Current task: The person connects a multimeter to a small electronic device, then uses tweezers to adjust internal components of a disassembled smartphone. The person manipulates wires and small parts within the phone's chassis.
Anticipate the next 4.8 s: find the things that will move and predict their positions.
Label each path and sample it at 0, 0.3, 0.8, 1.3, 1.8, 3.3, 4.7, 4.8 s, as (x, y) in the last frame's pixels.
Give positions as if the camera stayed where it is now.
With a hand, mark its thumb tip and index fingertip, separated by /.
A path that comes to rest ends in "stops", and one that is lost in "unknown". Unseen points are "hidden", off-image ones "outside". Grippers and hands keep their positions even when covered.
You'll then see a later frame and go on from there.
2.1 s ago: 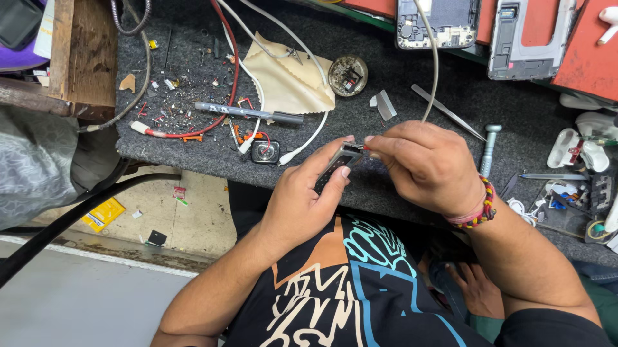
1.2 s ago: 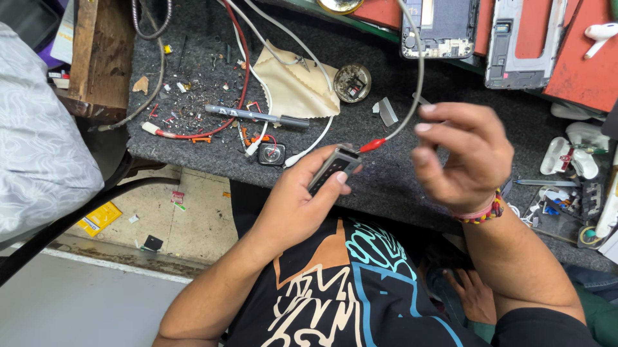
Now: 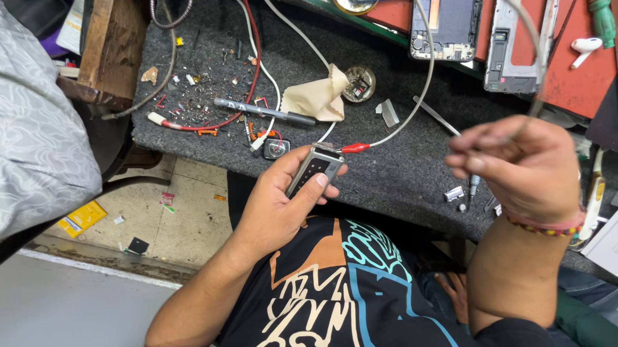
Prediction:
small grey keypad phone: (315, 171) (324, 176) (335, 175) (334, 173) (338, 174) (340, 174) (330, 161) (332, 154)
grey test lead with red clip: (355, 148) (365, 153) (367, 156) (365, 155) (435, 95) (437, 101) (368, 106) (363, 139)
grey test lead with bare metal tip: (534, 108) (474, 165) (421, 135) (421, 132) (412, 129) (420, 133) (420, 103) (422, 98)
left hand: (323, 175)/(332, 152) (335, 180)/(341, 157) (346, 182)/(354, 159) (345, 181)/(351, 158) (346, 182)/(351, 156) (350, 185)/(351, 155) (342, 171)/(348, 149) (341, 164)/(347, 141)
right hand: (477, 157)/(479, 146) (441, 213)/(436, 194) (389, 164)/(384, 149) (388, 166)/(383, 150) (372, 157)/(373, 146) (369, 158)/(369, 149) (367, 154)/(367, 99) (370, 146)/(374, 103)

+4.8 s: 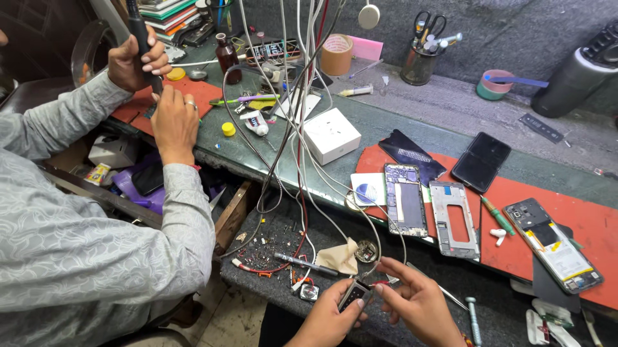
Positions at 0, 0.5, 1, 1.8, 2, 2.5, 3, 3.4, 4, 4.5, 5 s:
small grey keypad phone: (355, 295) (356, 282) (361, 286) (367, 290) stops
grey test lead with red clip: (377, 285) (377, 270) (381, 271) (420, 259) (389, 278) (384, 270) (385, 275) (386, 275) (388, 274) (383, 276) (382, 276)
grey test lead with bare metal tip: (405, 254) (400, 252) (404, 252) (390, 261) (417, 252) (408, 251) (426, 257) (429, 259) (431, 259) (426, 263) (421, 263)
left hand: (362, 302)/(366, 287) (361, 287)/(367, 276) (363, 288)/(370, 272) (370, 294)/(375, 275) (369, 293)/(376, 276) (364, 287)/(373, 274) (364, 289)/(373, 275) stops
right hand: (379, 286)/(382, 260) (393, 298)/(390, 283) (392, 290)/(393, 277) (378, 278)/(373, 267) (400, 274)/(395, 264) (391, 284)/(400, 266) (390, 280)/(410, 276) (390, 279)/(412, 280) (393, 277)/(416, 280) (388, 278)/(411, 282) (385, 277)/(409, 282)

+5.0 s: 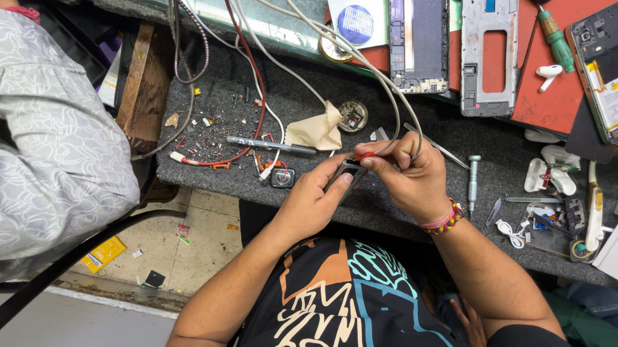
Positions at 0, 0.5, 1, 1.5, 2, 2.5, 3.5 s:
grey test lead with red clip: (366, 156) (355, 148) (352, 147) (351, 148) (354, 147) (356, 150) (362, 152)
grey test lead with bare metal tip: (420, 135) (449, 111) (441, 130) (438, 137) (409, 141) (404, 137) (378, 112)
right hand: (371, 157)/(402, 162) (431, 132)/(412, 148) (399, 152)/(390, 140) (398, 161)/(390, 157) (377, 166)/(376, 151) stops

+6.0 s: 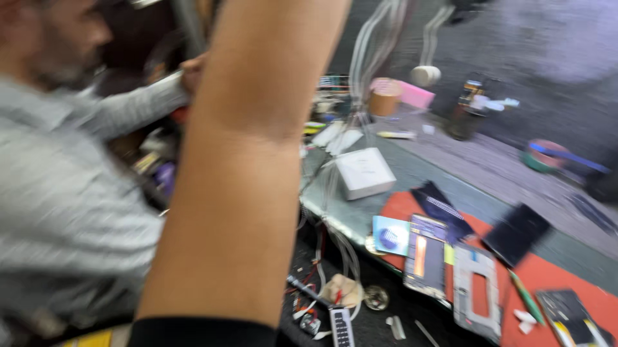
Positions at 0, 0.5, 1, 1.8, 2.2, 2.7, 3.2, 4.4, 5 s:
small grey keypad phone: (341, 327) (341, 327) (343, 327) (328, 327) (306, 286) (275, 259) (293, 253) stops
grey test lead with red clip: (338, 298) (338, 298) (338, 298) (330, 285) (325, 257) (295, 236) (313, 235) stops
grey test lead with bare metal tip: (354, 265) (354, 265) (351, 269) (346, 276) (337, 249) (297, 225) hidden (329, 235) (329, 235)
smartphone chassis with copper flex strip: (426, 256) (426, 256) (426, 256) (426, 256) (426, 256) (426, 256) (418, 249) (373, 276) (362, 282)

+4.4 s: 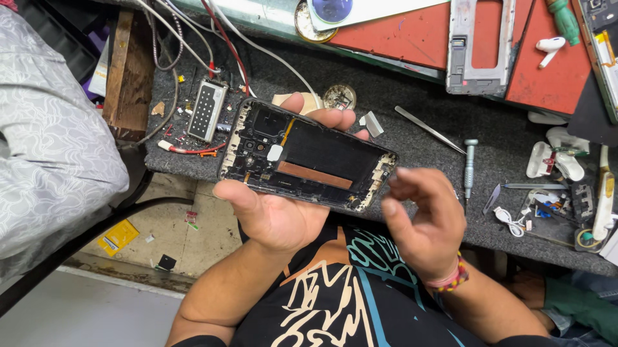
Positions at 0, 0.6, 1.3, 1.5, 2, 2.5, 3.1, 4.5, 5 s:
smartphone chassis with copper flex strip: (307, 157) (299, 158) (308, 179) (325, 211) (322, 195) (298, 157) (307, 152) (343, 170) (348, 175)
left hand: (214, 189)/(299, 111) (220, 193)/(298, 118) (267, 238)/(311, 128) (352, 255)/(335, 151) (348, 222)/(331, 142) (301, 184)/(310, 120) (277, 166)/(330, 119) (334, 193)/(363, 147) (348, 212)/(364, 153)
right hand: (388, 198)/(399, 170) (359, 207)/(363, 202) (356, 193)/(351, 192) (352, 193)/(349, 193) (352, 193)/(360, 198) (370, 192)/(377, 203) (376, 172)/(382, 164) (394, 159)/(390, 157) (370, 166)/(368, 166)

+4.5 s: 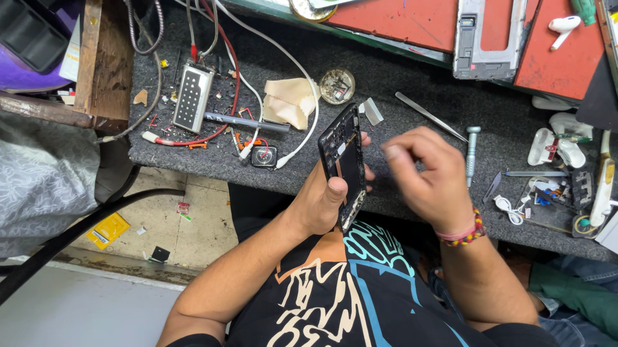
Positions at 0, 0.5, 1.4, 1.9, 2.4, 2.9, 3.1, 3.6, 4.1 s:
small grey keypad phone: (192, 97) (192, 97) (192, 97) (192, 97) (192, 97) (192, 97) (192, 97) (195, 86) (193, 84)
smartphone chassis with copper flex strip: (344, 164) (351, 169) (342, 163) (352, 168) (344, 165) (337, 162) (335, 169) (352, 157) (356, 157)
left hand: (332, 187)/(362, 138) (347, 207)/(363, 144) (337, 185)/(357, 140) (356, 190)/(370, 146) (304, 51)/(288, 3) unknown
right hand: (394, 150)/(390, 148) (369, 157)/(367, 157) (413, 162)/(402, 178) (371, 162)/(370, 154) (379, 163)/(373, 159) (376, 162)/(372, 157) (371, 168)/(367, 162) (375, 149)/(373, 147) (379, 149)/(386, 137)

